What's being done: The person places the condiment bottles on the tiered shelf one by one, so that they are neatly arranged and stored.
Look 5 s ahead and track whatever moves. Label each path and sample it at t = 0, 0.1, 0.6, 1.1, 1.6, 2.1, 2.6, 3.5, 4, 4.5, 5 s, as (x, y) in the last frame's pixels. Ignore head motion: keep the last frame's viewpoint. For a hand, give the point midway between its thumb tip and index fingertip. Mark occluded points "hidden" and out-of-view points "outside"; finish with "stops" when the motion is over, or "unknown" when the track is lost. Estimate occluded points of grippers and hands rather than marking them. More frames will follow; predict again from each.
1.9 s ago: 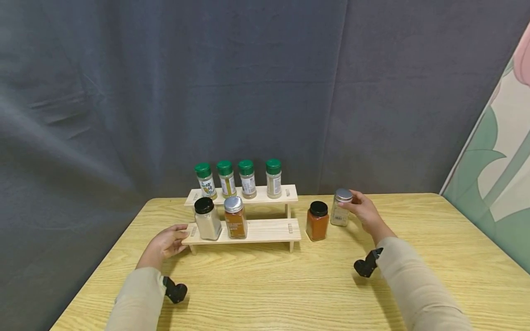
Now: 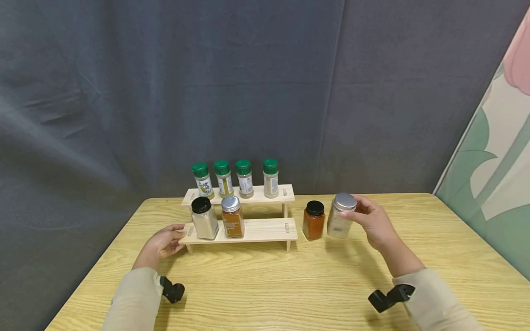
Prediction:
silver-lidded jar of beige spice: (341, 216) (337, 217) (312, 220) (290, 221) (274, 219) (260, 219) (255, 217) stops
right hand: (348, 206) (344, 208) (317, 211) (296, 211) (279, 210) (264, 209) (259, 206) (258, 205) (269, 201) (297, 201) (331, 195)

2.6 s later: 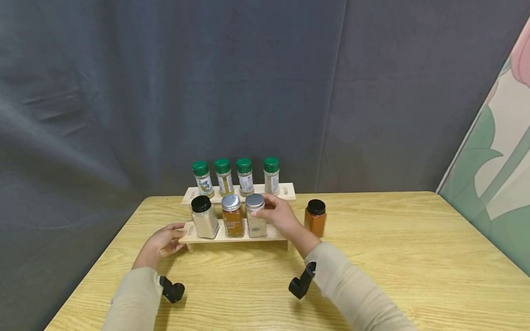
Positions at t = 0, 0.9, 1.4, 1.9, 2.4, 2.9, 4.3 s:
right hand: (259, 205) (259, 204) (269, 200) (298, 200) (332, 194) (322, 208) (322, 204)

